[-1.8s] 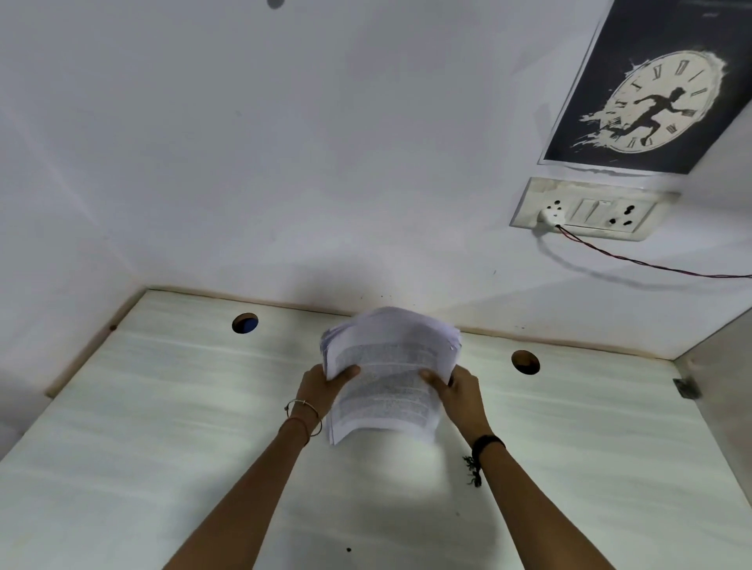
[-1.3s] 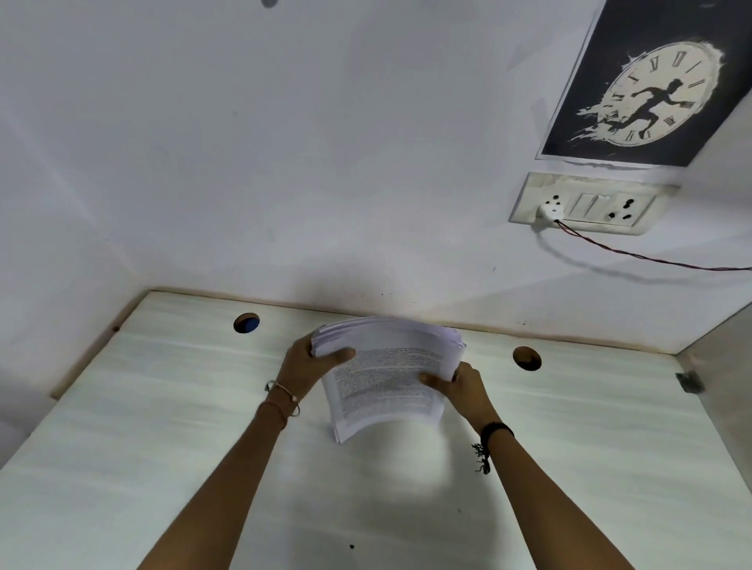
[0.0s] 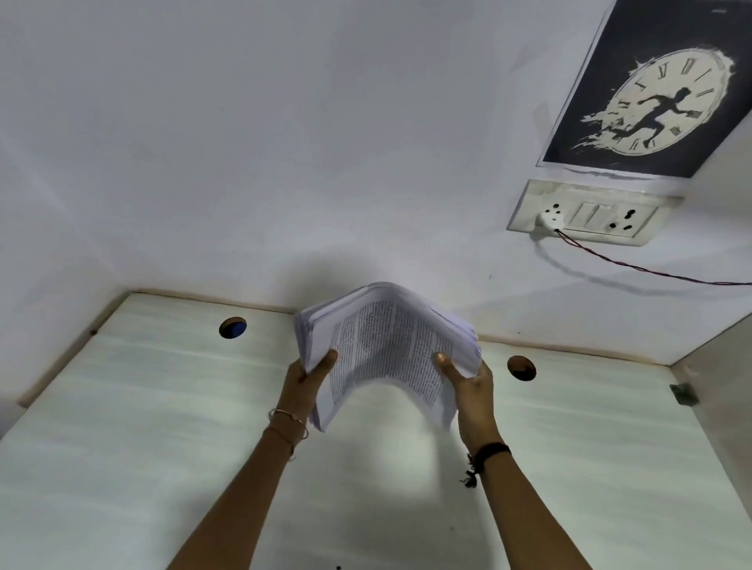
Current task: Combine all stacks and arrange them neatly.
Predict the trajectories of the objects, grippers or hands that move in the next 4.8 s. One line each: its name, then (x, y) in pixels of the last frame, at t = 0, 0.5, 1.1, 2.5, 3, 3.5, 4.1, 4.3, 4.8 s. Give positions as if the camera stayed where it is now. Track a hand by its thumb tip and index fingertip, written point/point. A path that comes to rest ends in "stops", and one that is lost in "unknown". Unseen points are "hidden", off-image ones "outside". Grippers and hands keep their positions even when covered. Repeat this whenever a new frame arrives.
stack of printed white paper: (385, 341) (377, 384) (381, 394) (389, 359) (384, 370) (386, 379) (397, 393) (386, 377) (389, 347)
left hand: (339, 356)/(335, 355) (322, 397)/(316, 387) (322, 393)/(313, 377) (366, 337)/(363, 337) (349, 370)/(345, 364) (355, 368)/(342, 355) (412, 372)/(395, 350) (401, 343)/(373, 342) (361, 365)/(355, 358)
right hand: (436, 358)/(444, 340) (427, 396)/(431, 381) (436, 396)/(439, 382) (452, 347)/(487, 338) (411, 375)/(421, 357) (417, 384)/(430, 391) (419, 389)/(437, 397) (437, 378)/(462, 369) (421, 362)/(428, 341)

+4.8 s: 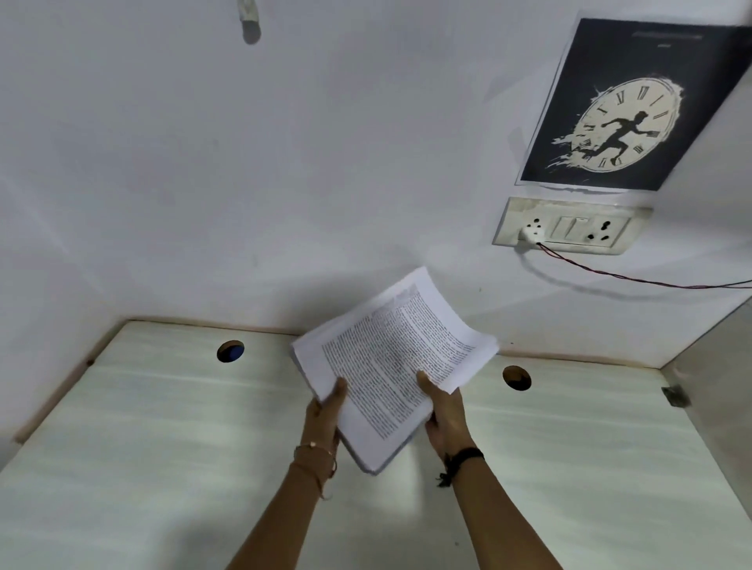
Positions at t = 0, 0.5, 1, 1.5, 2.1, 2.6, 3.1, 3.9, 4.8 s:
stack of printed white paper: (385, 363) (396, 381) (397, 384) (395, 406) (393, 455) stops
left hand: (358, 382)/(353, 376) (371, 384)/(362, 376) (355, 384)/(354, 384) (354, 403)/(352, 406) (352, 458)/(339, 428) (352, 462)/(341, 437) (351, 460)/(337, 434) (350, 458)/(339, 438) (352, 473)/(340, 444)
right hand: (417, 377)/(423, 356) (426, 373)/(424, 361) (423, 386)/(427, 380) (428, 410)/(428, 403) (430, 444)/(440, 440) (426, 433)/(443, 405) (408, 406)/(407, 381) (349, 388)/(347, 367) (417, 468)/(427, 439)

